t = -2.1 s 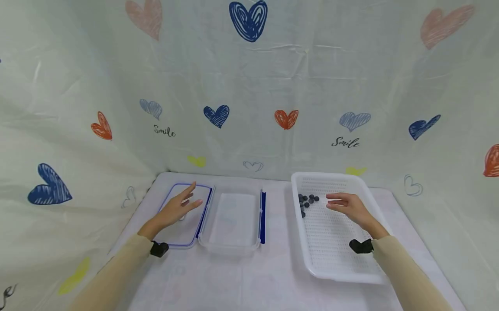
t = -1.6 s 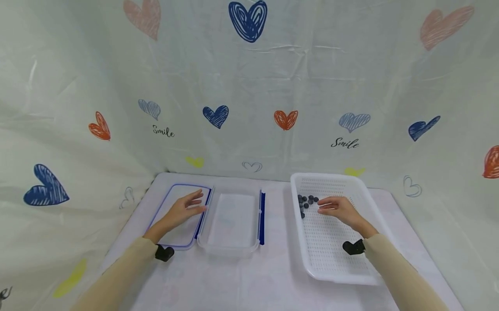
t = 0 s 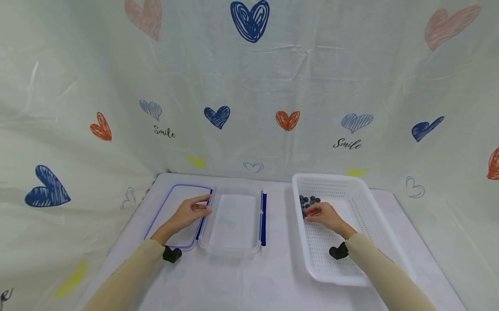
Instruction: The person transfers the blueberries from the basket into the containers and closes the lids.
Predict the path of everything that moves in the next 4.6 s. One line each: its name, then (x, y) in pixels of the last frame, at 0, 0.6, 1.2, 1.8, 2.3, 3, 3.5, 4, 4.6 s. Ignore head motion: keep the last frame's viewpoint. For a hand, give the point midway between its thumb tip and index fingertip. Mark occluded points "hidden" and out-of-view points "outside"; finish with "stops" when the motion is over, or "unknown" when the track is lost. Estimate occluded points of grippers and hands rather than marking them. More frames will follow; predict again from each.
dark blueberry: (304, 216) (305, 216) (305, 216) (307, 214) (312, 210) (318, 201) (319, 194) (313, 188) (304, 183)
right hand: (304, 218) (303, 220) (303, 220) (305, 218) (312, 213) (317, 204) (319, 197) (313, 190) (303, 185)

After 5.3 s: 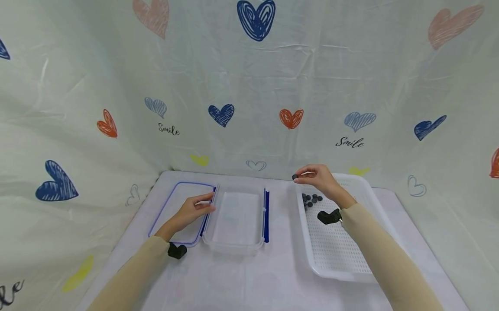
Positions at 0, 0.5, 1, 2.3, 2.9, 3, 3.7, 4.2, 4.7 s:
dark blueberry: (295, 177) (283, 177) (270, 181) (255, 194) (239, 212) stops
right hand: (294, 178) (281, 179) (269, 183) (252, 197) (254, 195) (255, 193) (266, 182) (279, 177) (292, 176)

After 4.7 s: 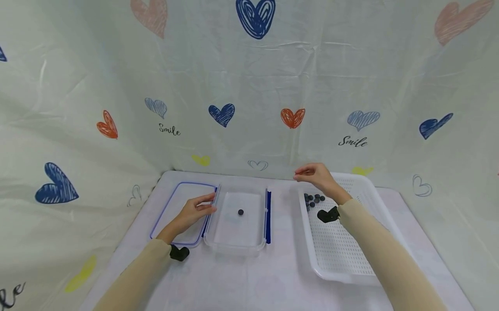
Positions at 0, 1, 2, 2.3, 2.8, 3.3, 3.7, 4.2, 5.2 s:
pale blueberry: (308, 208) (308, 208) (308, 208) (308, 208) (308, 208) (308, 209) (308, 208) (310, 204) (322, 187)
right hand: (294, 176) (310, 192) (312, 209) (311, 212) (308, 212) (307, 212) (307, 211) (310, 208) (322, 188)

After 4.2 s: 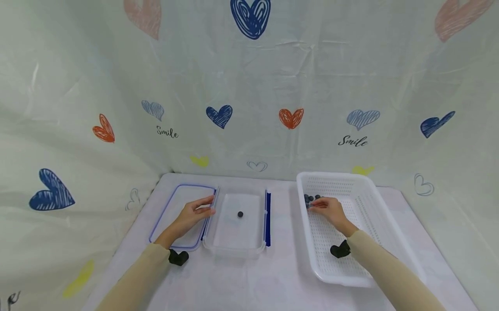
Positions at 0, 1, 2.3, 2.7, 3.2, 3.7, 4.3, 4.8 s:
pale blueberry: (310, 205) (322, 188) (306, 171) (297, 171) (279, 175) (266, 184) (258, 190) (254, 197)
right hand: (310, 209) (322, 189) (306, 172) (296, 172) (278, 177) (264, 185) (257, 191) (255, 191)

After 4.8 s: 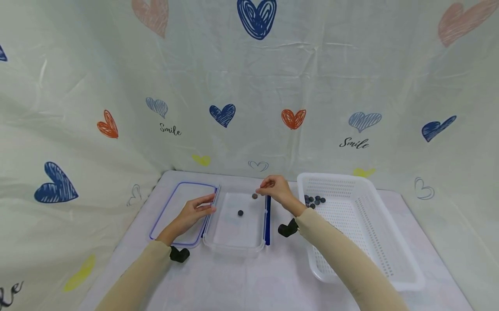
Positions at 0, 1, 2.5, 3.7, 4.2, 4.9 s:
pale blueberry: (255, 196) (247, 210) stops
right hand: (256, 191) (277, 178) (317, 194) (314, 207) stops

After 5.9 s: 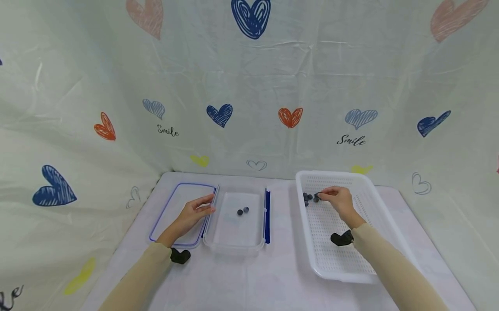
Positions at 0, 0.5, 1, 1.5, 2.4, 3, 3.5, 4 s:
dark blueberry: (319, 194) (319, 188) (311, 181) (300, 178) (271, 188) (259, 198) (252, 221) (252, 221)
right hand: (320, 195) (320, 188) (311, 181) (299, 178) (270, 188) (257, 199) (258, 196) (269, 186)

